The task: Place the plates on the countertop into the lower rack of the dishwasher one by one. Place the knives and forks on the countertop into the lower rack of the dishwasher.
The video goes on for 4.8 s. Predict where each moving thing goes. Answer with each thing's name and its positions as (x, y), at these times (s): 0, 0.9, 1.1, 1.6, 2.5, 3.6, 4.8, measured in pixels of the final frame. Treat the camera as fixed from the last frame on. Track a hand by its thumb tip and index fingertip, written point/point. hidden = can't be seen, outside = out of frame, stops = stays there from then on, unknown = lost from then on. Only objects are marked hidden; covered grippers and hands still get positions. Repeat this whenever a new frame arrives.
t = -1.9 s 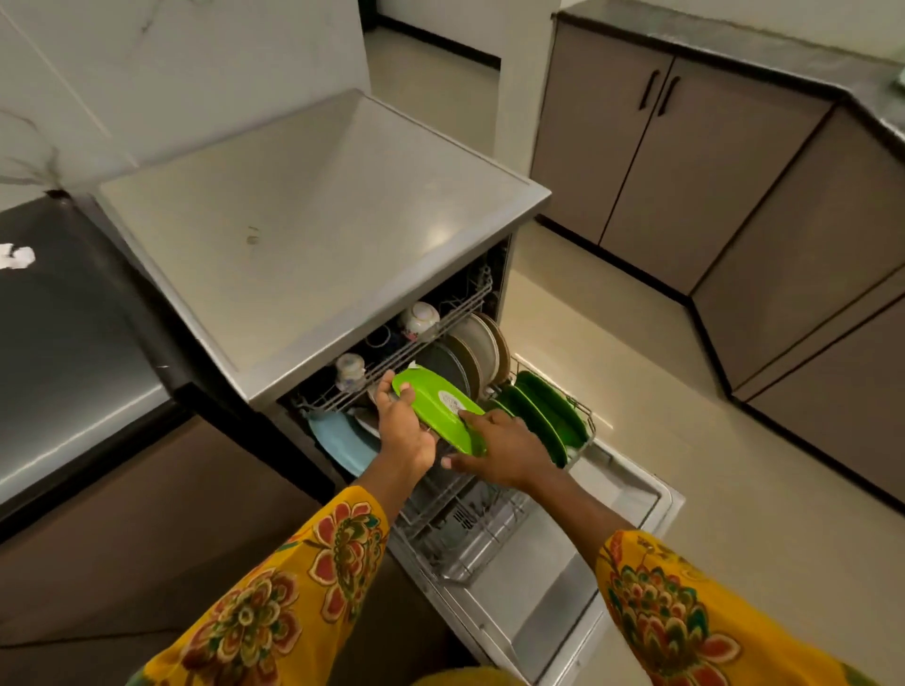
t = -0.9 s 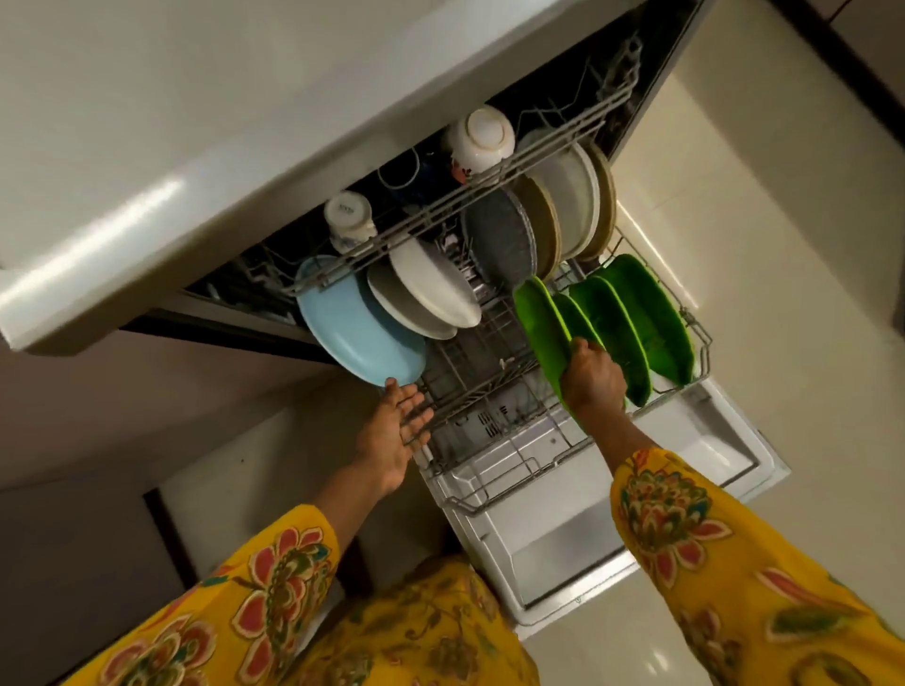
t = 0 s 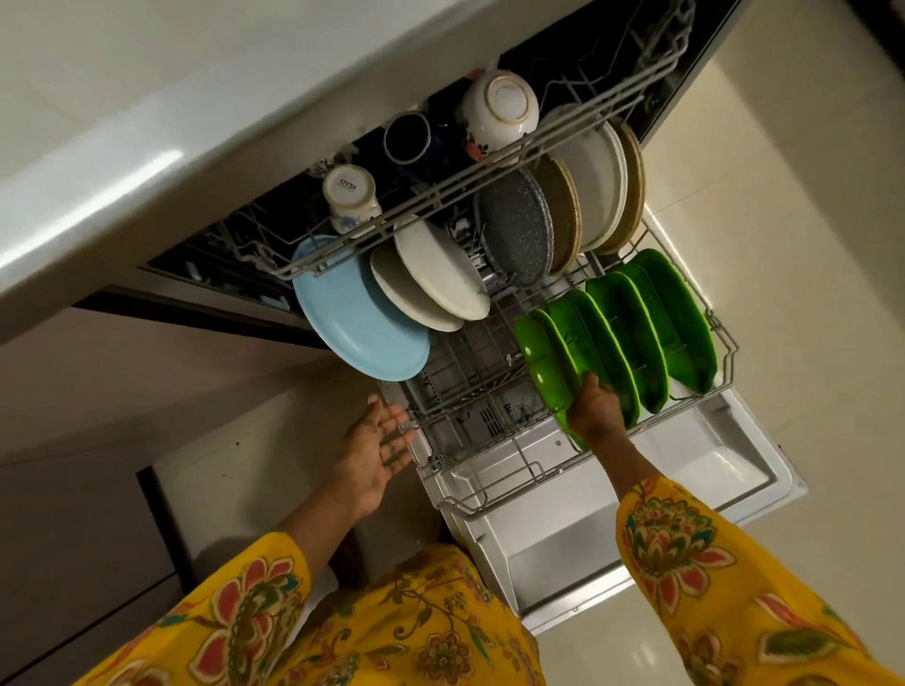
green plastic plate: (547, 371) (537, 348) stops
left hand: (379, 397)/(407, 405) (103, 389)/(191, 370) outside outside outside outside outside
right hand: (580, 405)/(586, 382) (296, 445)/(326, 431) (52, 497)/(100, 501) outside outside outside outside

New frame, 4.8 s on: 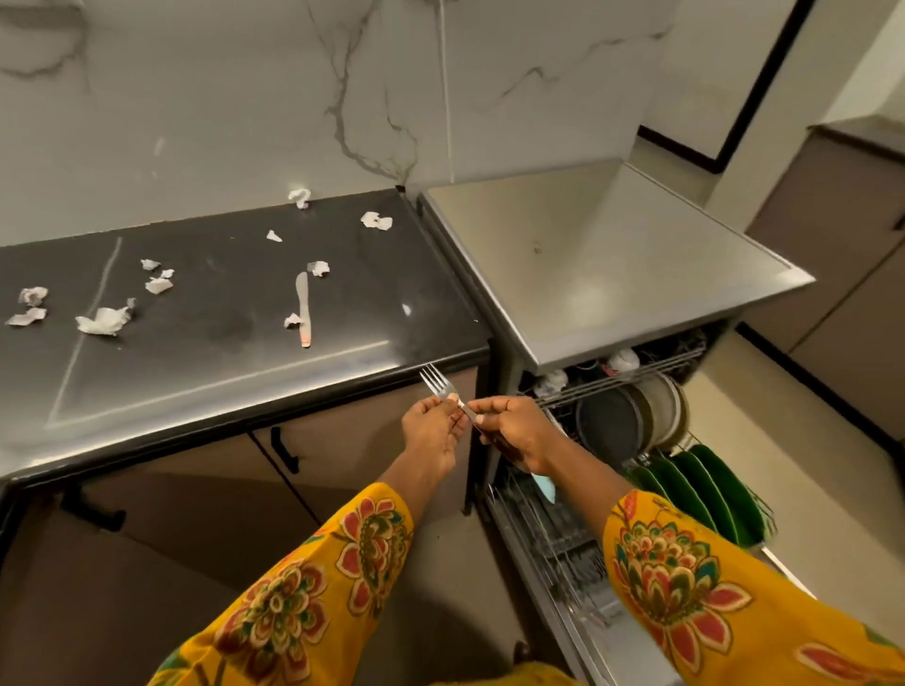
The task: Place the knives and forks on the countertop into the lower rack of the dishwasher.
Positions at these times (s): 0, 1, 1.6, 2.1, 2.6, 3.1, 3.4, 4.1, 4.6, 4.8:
steel fork: (460, 403) (635, 515) (603, 500) (584, 505) (576, 502) (573, 503) (573, 503) hidden hidden hidden
left hand: (457, 399)/(452, 398) (587, 511)/(591, 501) (572, 518)/(575, 509) unknown
right hand: (477, 422)/(464, 412) (682, 529)/(676, 521) (629, 493)/(625, 488) (612, 489)/(606, 492) (592, 499)/(595, 499) (598, 498)/(593, 497) (600, 503)/(600, 506) (611, 494)/(607, 498) (539, 445)/(555, 463) (490, 408)/(497, 428)

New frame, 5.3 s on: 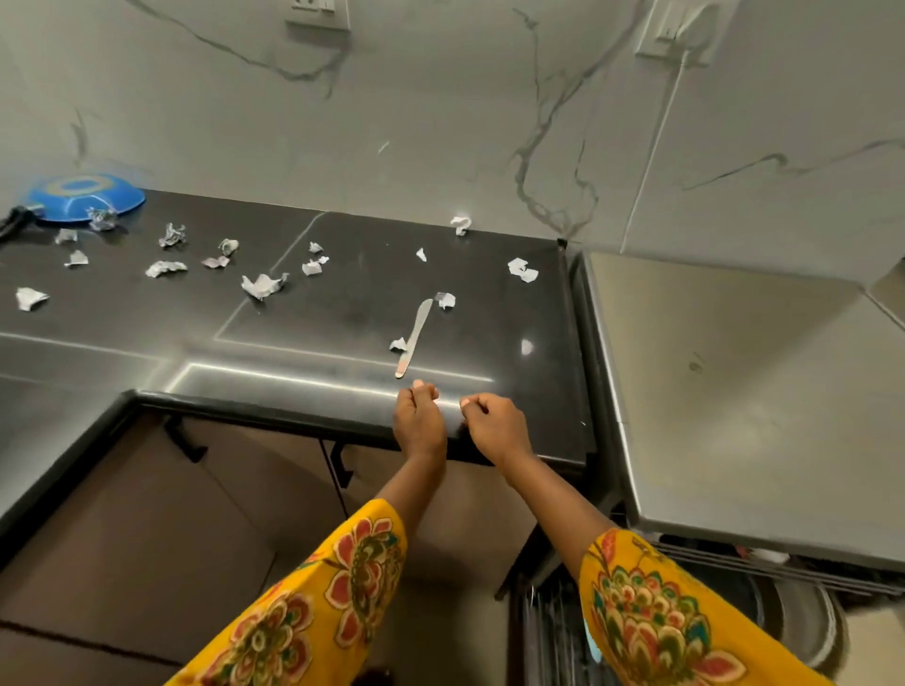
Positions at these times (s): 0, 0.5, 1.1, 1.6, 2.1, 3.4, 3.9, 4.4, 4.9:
table knife: (414, 337) (416, 327) (435, 329) (458, 359) (532, 417) outside outside outside hidden
left hand: (417, 384)/(440, 393) (412, 354)/(399, 345) (420, 350)/(413, 347) (456, 382)/(456, 383) (505, 402)/(517, 400) outside (604, 685)/outside (590, 682)/(587, 682) (582, 681)/(580, 681)
right hand: (466, 402)/(458, 424) (439, 353)/(423, 342) (449, 352)/(434, 342) (457, 378)/(453, 367) (545, 445)/(526, 436) outside outside outside outside

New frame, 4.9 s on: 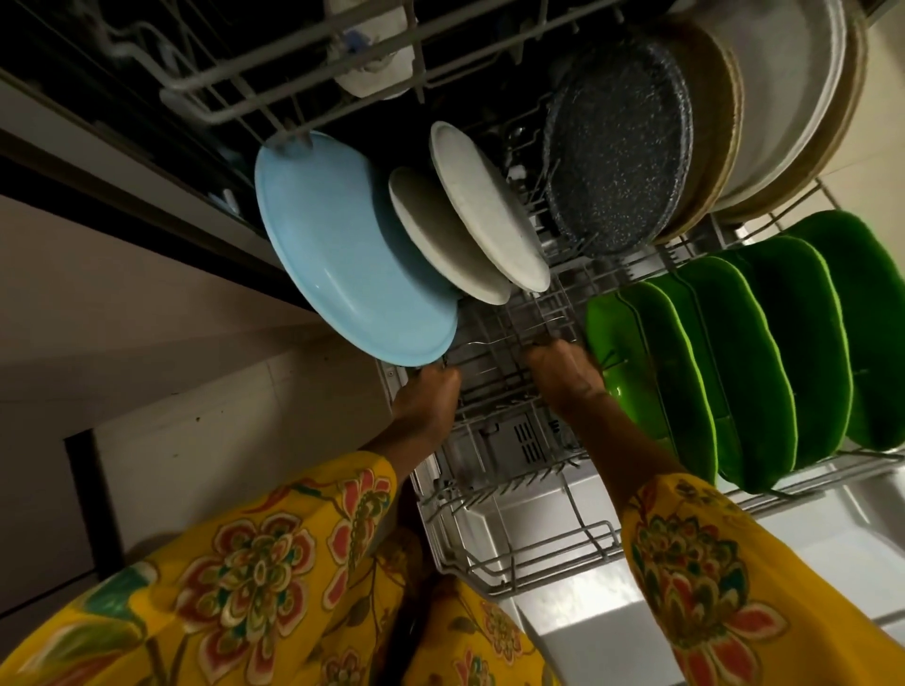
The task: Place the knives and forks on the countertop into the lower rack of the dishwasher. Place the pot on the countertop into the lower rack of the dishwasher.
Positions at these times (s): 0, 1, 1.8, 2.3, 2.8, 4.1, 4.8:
left hand: (438, 385)/(442, 383) (307, 407)/(348, 384) unknown
right hand: (534, 354)/(534, 357) (424, 473)/(443, 452) unknown

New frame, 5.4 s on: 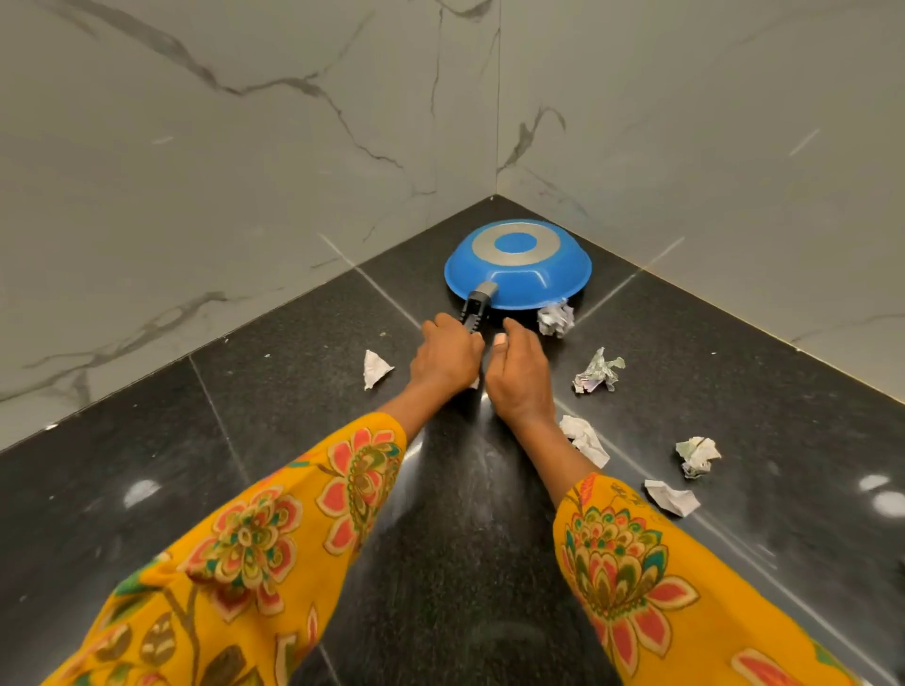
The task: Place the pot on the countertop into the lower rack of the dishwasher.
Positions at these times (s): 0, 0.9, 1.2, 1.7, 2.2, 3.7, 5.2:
blue frying pan: (518, 263) (612, 424) (821, 675) outside hidden hidden outside
left hand: (475, 331)/(446, 326) (529, 631)/(480, 598) outside unknown
right hand: (499, 334)/(507, 319) (678, 545)/(632, 501) outside unknown

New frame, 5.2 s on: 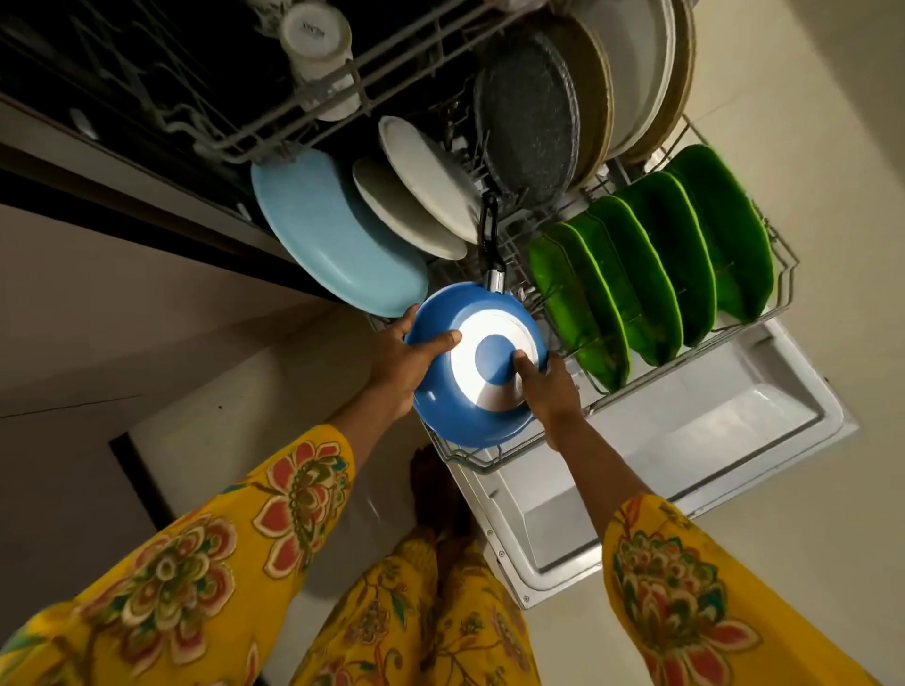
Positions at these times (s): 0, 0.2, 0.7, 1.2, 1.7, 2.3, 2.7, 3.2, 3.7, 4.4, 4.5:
lower dishwasher rack: (516, 262) (516, 262) (516, 262) (516, 262) (516, 262) (516, 262) (516, 262) (497, 241) (477, 200) (424, 124) (420, 110)
left hand: (461, 336)/(440, 309) (473, 329)/(447, 305) (471, 338)/(436, 330) (439, 359)/(425, 363) (449, 396)/(457, 402) (595, 445)/(610, 472) (622, 396)/(635, 413) (620, 377)/(623, 383) (590, 327)/(584, 330) (514, 223)/(512, 228) (502, 209)/(504, 213)
right hand: (518, 349)/(538, 351) (505, 357)/(531, 361) (491, 396)/(514, 375) (540, 393)/(555, 379) (582, 422)/(578, 421) (708, 416)/(688, 420) (703, 378)/(701, 389) (646, 363)/(650, 361) (614, 312)/(618, 305) (546, 205)/(550, 209) (535, 190)/(543, 196)

